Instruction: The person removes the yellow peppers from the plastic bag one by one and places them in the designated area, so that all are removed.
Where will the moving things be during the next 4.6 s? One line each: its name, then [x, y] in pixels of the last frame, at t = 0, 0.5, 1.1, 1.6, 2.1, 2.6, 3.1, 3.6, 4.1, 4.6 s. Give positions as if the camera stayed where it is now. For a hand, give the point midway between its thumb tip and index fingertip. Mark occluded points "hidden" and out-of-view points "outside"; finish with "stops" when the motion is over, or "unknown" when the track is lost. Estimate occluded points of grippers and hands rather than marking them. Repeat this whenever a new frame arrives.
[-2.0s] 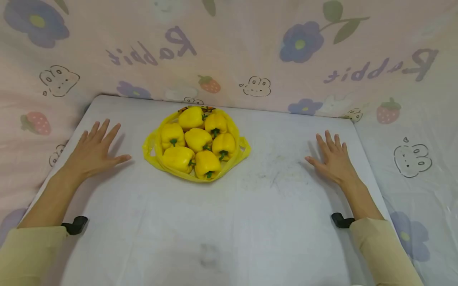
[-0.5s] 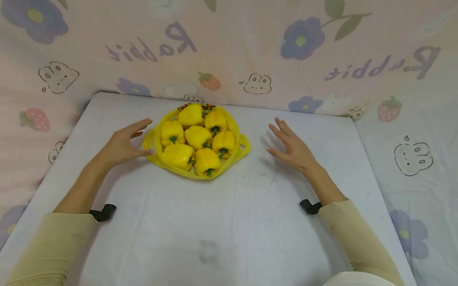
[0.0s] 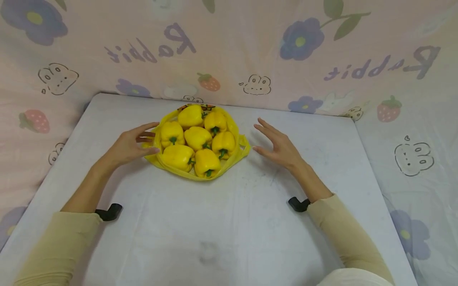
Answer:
yellow bell pepper: [223, 145] [223, 145] [223, 145] [223, 144] [223, 144] [224, 141] [230, 135] [238, 130] [247, 124] [256, 119]
right hand: [257, 137] [242, 137] [230, 140] [227, 140] [226, 139] [227, 137] [234, 132] [242, 127] [252, 121] [262, 115]

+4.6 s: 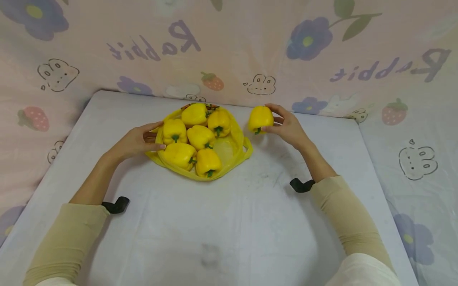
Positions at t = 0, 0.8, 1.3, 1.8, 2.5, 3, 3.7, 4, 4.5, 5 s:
yellow bell pepper: [260, 119] [270, 113] stops
right hand: [266, 116] [277, 109] [278, 109] [279, 109] [280, 108] [281, 107] [282, 101] [274, 102] [259, 103] [243, 107]

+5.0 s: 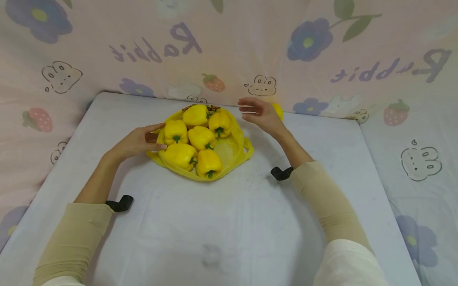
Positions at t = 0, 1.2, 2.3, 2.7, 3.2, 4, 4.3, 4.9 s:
yellow bell pepper: [220, 123] [219, 123] [220, 123] [225, 116] [236, 108] [262, 100] [271, 98] [290, 101]
right hand: [243, 108] [225, 116] [222, 118] [227, 109] [239, 102] [266, 93] [277, 91] [296, 94]

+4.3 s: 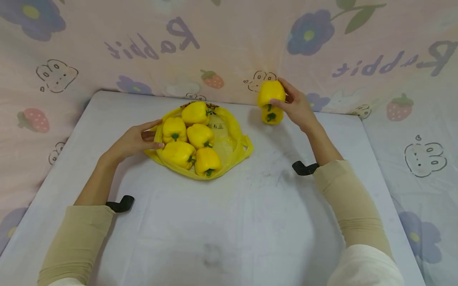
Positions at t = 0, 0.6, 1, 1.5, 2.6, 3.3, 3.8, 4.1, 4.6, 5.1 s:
yellow bell pepper: [271, 95] [290, 97] [294, 102] [299, 109] [295, 114] stops
right hand: [277, 87] [296, 90] [302, 94] [306, 101] [303, 106] [307, 104] [308, 98] [301, 101] [285, 111] [272, 120]

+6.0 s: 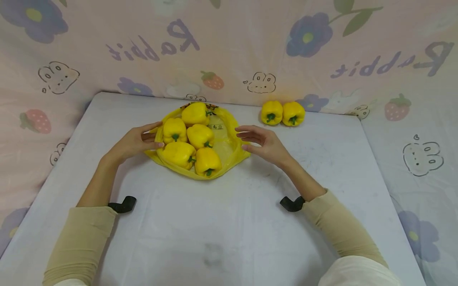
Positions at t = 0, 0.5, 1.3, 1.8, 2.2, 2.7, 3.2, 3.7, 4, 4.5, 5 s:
yellow bell pepper: [208, 161] [208, 161] [207, 161] [208, 161] [209, 161] [215, 156] [228, 147] [245, 134] [255, 128] [273, 117] [292, 111]
right hand: [242, 138] [226, 148] [210, 158] [207, 158] [208, 158] [216, 152] [229, 141] [247, 129] [257, 123] [277, 111] [297, 103]

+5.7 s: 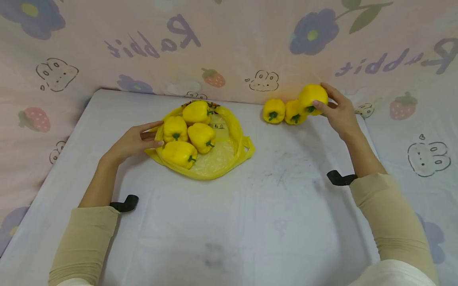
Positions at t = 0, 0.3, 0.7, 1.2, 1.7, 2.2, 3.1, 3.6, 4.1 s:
yellow bell pepper: [313, 100] [318, 100] [323, 105] [320, 111] [318, 114] stops
right hand: [321, 92] [326, 92] [332, 96] [330, 102] [328, 107] [332, 106] [331, 99] [312, 100] [290, 106]

